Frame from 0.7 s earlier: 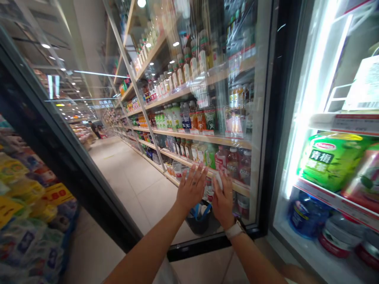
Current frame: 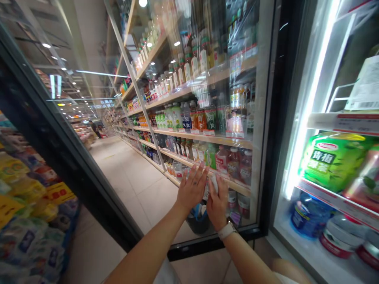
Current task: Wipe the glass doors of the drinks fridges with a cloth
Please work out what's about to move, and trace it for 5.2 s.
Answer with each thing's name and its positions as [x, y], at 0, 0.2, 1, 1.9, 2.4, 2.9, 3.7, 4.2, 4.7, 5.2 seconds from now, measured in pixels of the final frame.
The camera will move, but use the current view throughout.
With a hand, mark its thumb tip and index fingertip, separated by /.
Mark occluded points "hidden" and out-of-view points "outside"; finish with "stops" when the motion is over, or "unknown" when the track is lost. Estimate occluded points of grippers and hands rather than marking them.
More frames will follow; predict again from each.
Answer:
white cloth: [213, 182] [233, 176] [226, 176] [233, 173] [227, 175] [222, 179] [199, 186] [201, 127] [202, 142] [201, 177]
left hand: [204, 182]/[208, 169] [205, 182]/[208, 169] [205, 182]/[208, 169] [205, 181]/[208, 169] [205, 181]/[208, 169] [205, 181]/[207, 168] [182, 165]/[177, 148] stops
right hand: [212, 193]/[209, 181] [231, 187]/[230, 172] [225, 188]/[223, 173] [232, 184]/[232, 169] [222, 187]/[224, 172] [222, 190]/[218, 177] [208, 195]/[191, 192] [208, 141]/[191, 127] [212, 152]/[192, 145] [210, 187]/[192, 183]

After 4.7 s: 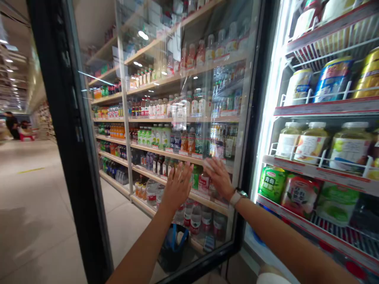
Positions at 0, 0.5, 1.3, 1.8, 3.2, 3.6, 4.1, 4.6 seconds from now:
white cloth: [209, 164] [201, 194] [198, 195] [211, 169] [239, 181] [223, 183] [217, 186] [235, 183]
left hand: [191, 182]/[193, 167] [191, 182]/[193, 167] [192, 181]/[194, 166] [190, 179]/[195, 166] [211, 185]/[216, 173] stops
right hand: [214, 173]/[203, 166] [208, 204]/[194, 199] [201, 205]/[191, 201] [214, 180]/[207, 169] [235, 189]/[240, 177] [222, 194]/[222, 181] [217, 199]/[217, 185] [230, 191]/[235, 179]

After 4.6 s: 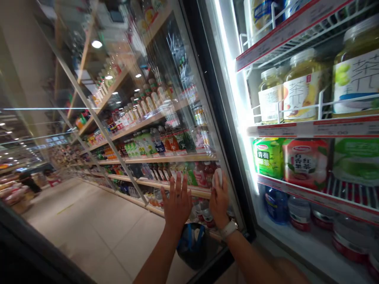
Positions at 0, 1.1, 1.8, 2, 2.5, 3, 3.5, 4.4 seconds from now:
white cloth: [218, 177] [211, 180] [217, 178] [218, 178] [212, 181] [196, 189] [210, 181] [194, 190]
right hand: [214, 188]/[216, 173] [211, 193]/[208, 177] [217, 189]/[214, 173] [216, 189]/[215, 174] [214, 194]/[208, 178] [200, 204]/[190, 190] [209, 195]/[206, 178] [198, 204]/[189, 190]

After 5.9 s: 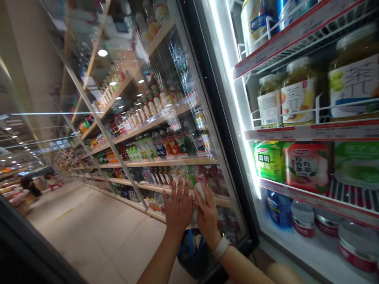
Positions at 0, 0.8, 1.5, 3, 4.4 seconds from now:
white cloth: [200, 191] [198, 192] [212, 184] [225, 181] [206, 188]
right hand: [202, 206]/[195, 190] [200, 207]/[195, 192] [211, 197]/[209, 181] [224, 192]/[222, 176] [209, 201]/[203, 186]

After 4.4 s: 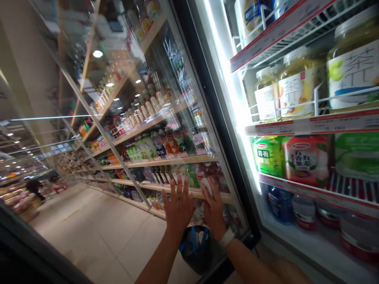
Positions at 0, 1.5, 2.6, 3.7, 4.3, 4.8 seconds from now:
white cloth: [206, 185] [194, 187] [218, 177] [223, 178] [223, 178] [205, 196]
left hand: [189, 193]/[187, 180] [189, 195]/[186, 181] [191, 194]/[187, 180] [191, 194]/[188, 180] [202, 204]/[196, 191] [201, 205]/[197, 192]
right hand: [209, 199]/[202, 184] [196, 202]/[188, 188] [220, 188]/[216, 173] [223, 190]/[222, 174] [225, 190]/[221, 174] [207, 210]/[200, 198]

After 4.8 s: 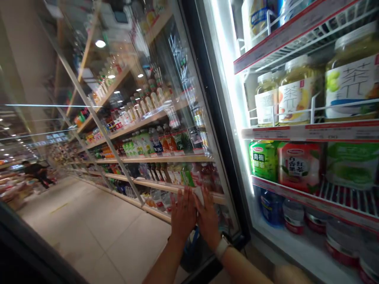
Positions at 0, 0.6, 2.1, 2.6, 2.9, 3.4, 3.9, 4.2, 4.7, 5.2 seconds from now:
white cloth: [199, 195] [202, 184] [205, 184] [204, 178] [207, 172] [204, 170] [192, 193] [216, 169] [198, 185] [184, 203]
left hand: [194, 204]/[191, 190] [177, 198]/[173, 184] [176, 193]/[171, 180] unknown
right hand: [200, 209]/[193, 196] [199, 198]/[198, 182] [206, 195]/[201, 182] [206, 188]/[198, 176] [210, 180]/[206, 167] [207, 180]/[199, 166] [202, 202]/[184, 197] [217, 180]/[210, 166] [204, 195]/[192, 184] [192, 214]/[177, 205]

